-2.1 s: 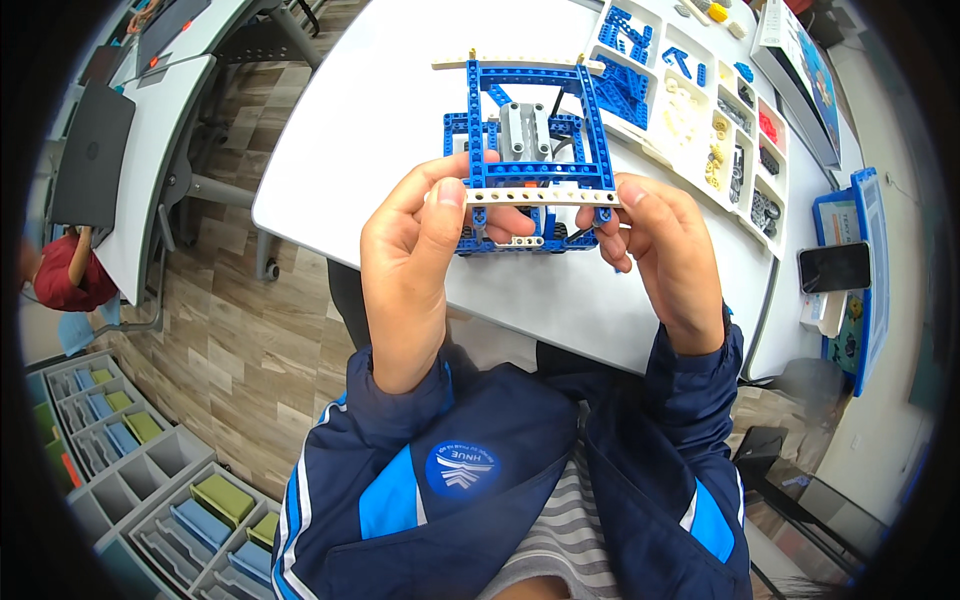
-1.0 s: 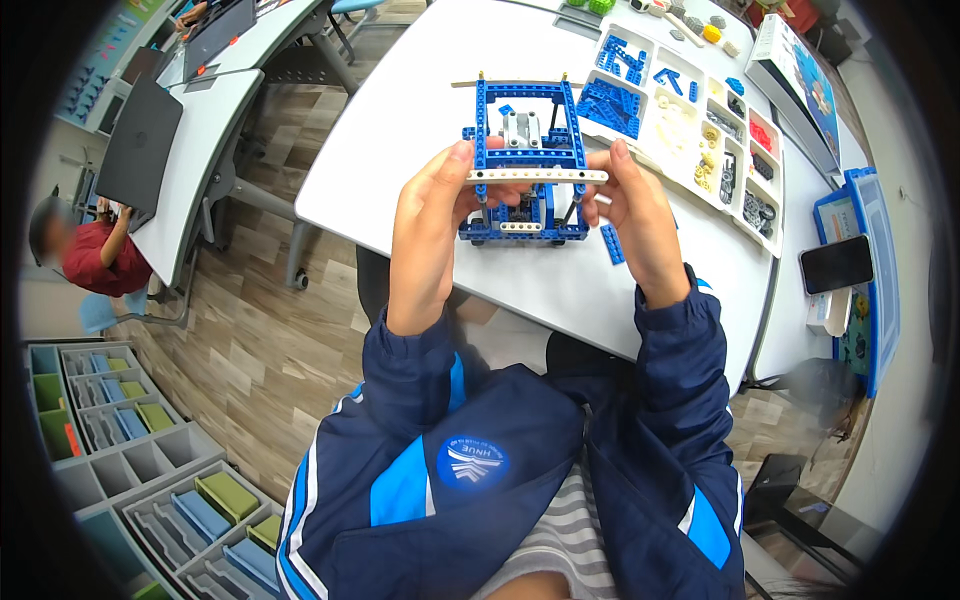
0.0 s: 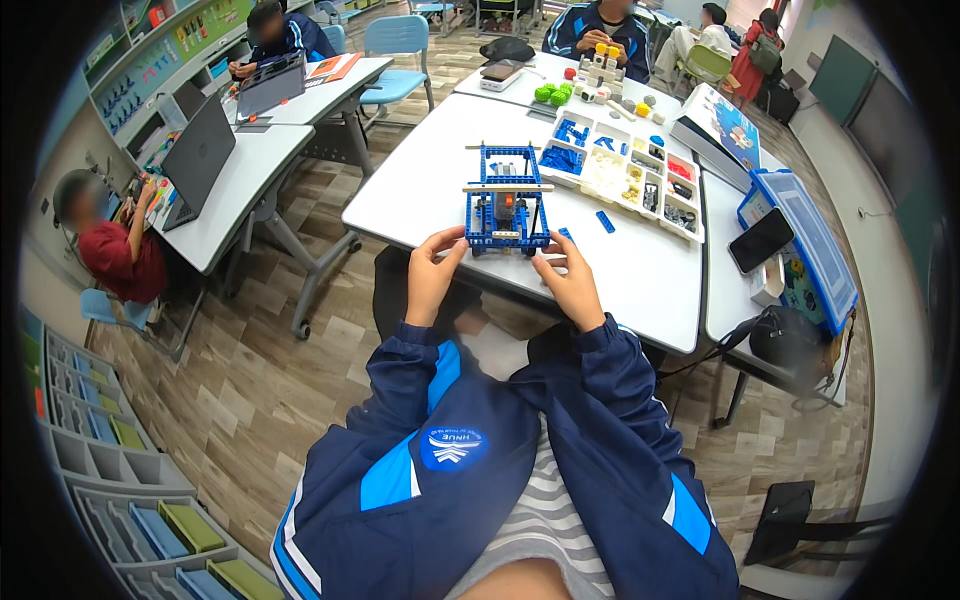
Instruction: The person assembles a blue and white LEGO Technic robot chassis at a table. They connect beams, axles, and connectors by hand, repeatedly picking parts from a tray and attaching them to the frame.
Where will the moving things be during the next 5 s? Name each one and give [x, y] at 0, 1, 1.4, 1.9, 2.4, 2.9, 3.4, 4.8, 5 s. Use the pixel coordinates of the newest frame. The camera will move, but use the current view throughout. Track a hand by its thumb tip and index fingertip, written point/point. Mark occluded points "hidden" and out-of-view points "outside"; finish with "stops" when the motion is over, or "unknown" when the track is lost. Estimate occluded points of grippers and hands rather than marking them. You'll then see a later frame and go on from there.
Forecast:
blue and white LEGO chassis: [506, 201] [508, 200] [514, 228] [501, 171] [472, 192] [397, 209] [410, 193] [429, 174] [429, 174]
left hand: [464, 241]/[464, 230] [468, 250]/[471, 237] [454, 261]/[456, 251] [493, 197]/[473, 181] [435, 195]/[431, 191] [358, 212]/[360, 204] [369, 187]/[372, 185] [423, 203]/[376, 163] [420, 206]/[368, 167]
right hand: [533, 261]/[549, 234] [530, 256]/[551, 221] [539, 277]/[553, 262] [540, 253]/[542, 243] [540, 255]/[540, 252] [495, 211]/[498, 189] [499, 201]/[506, 195] [476, 209]/[483, 189] [475, 210]/[482, 189]

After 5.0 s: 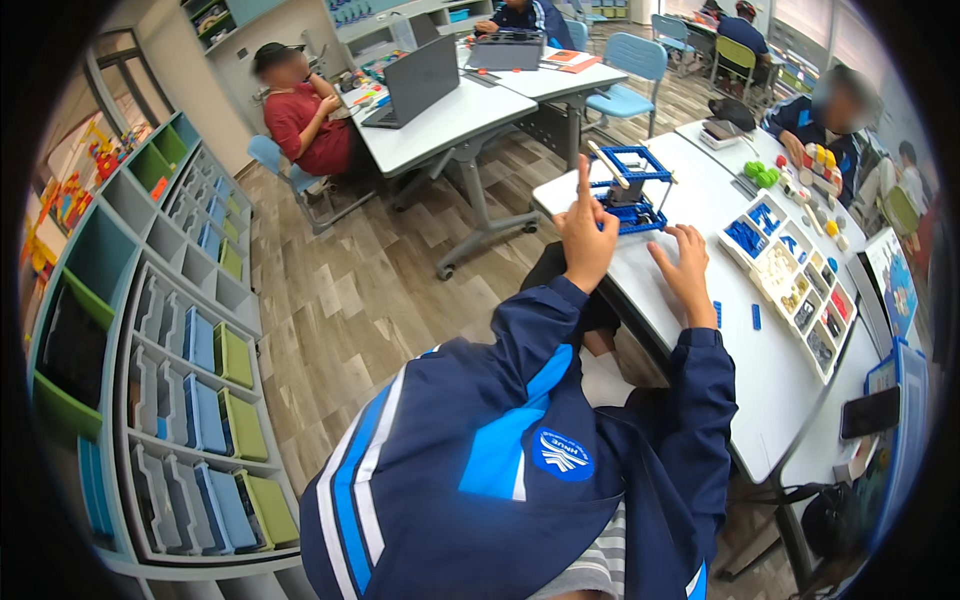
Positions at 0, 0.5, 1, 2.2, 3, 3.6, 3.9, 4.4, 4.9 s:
blue and white LEGO chassis: [627, 190] [627, 190] [627, 190] [639, 189] [698, 175] [700, 181] [663, 188] [634, 193] [632, 196]
short blue LEGO plate: [756, 316] [756, 316] [756, 316] [726, 301] stops
left hand: [607, 216]/[576, 158] [591, 230]/[559, 191] [462, 168]/[537, 137] [636, 243]/[593, 170] [690, 213]/[651, 148] [693, 226]/[656, 160] [652, 242]/[615, 169] [624, 254]/[584, 184] [621, 256]/[580, 190]
right hand: [652, 246]/[667, 231] [648, 249]/[664, 231] [847, 301]/[828, 246] [695, 329]/[714, 301] [698, 335]/[717, 303] [709, 349]/[719, 313] [710, 348]/[719, 313] [706, 339]/[718, 310] [688, 358]/[712, 310]

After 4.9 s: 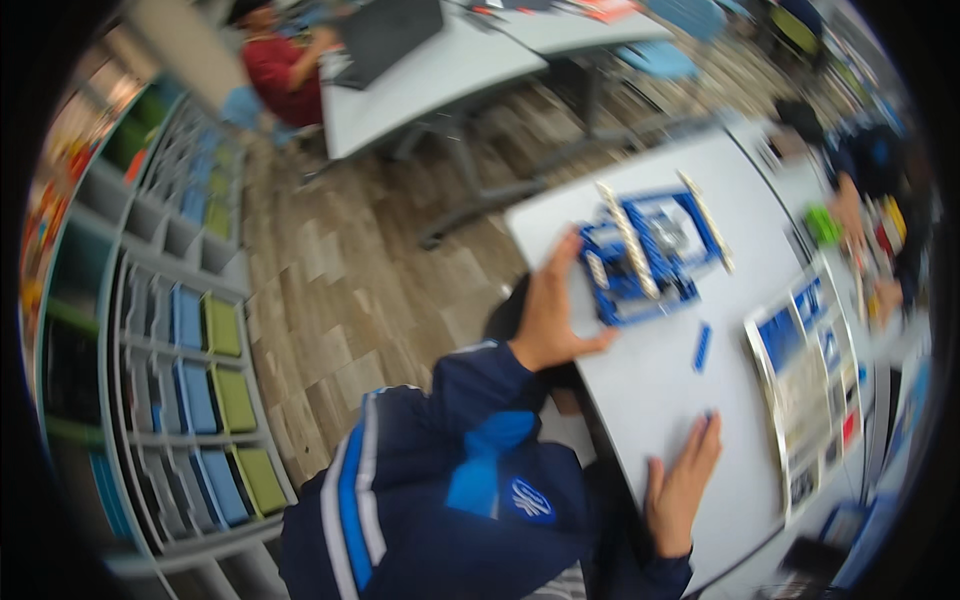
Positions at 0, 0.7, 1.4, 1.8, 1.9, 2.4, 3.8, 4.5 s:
long white LEGO beam: [762, 367] [762, 367] [764, 361] [816, 404] [805, 402] [794, 373] hidden hidden
long blue LEGO plate: [702, 346] [698, 354] [727, 420] stops
left hand: [612, 331]/[573, 236] [599, 332]/[549, 233] [601, 335]/[542, 233] [594, 327]/[536, 235] [593, 325]/[536, 234] [591, 326]/[538, 235] [589, 323]/[532, 235] [591, 311]/[563, 252]
right hand: [656, 462]/[704, 419] [657, 396]/[683, 357] [766, 409]/[774, 401] [806, 433]/[812, 436] [795, 426]/[802, 429] [798, 412]/[809, 402] [782, 383]/[787, 381] [805, 398]/[807, 392]

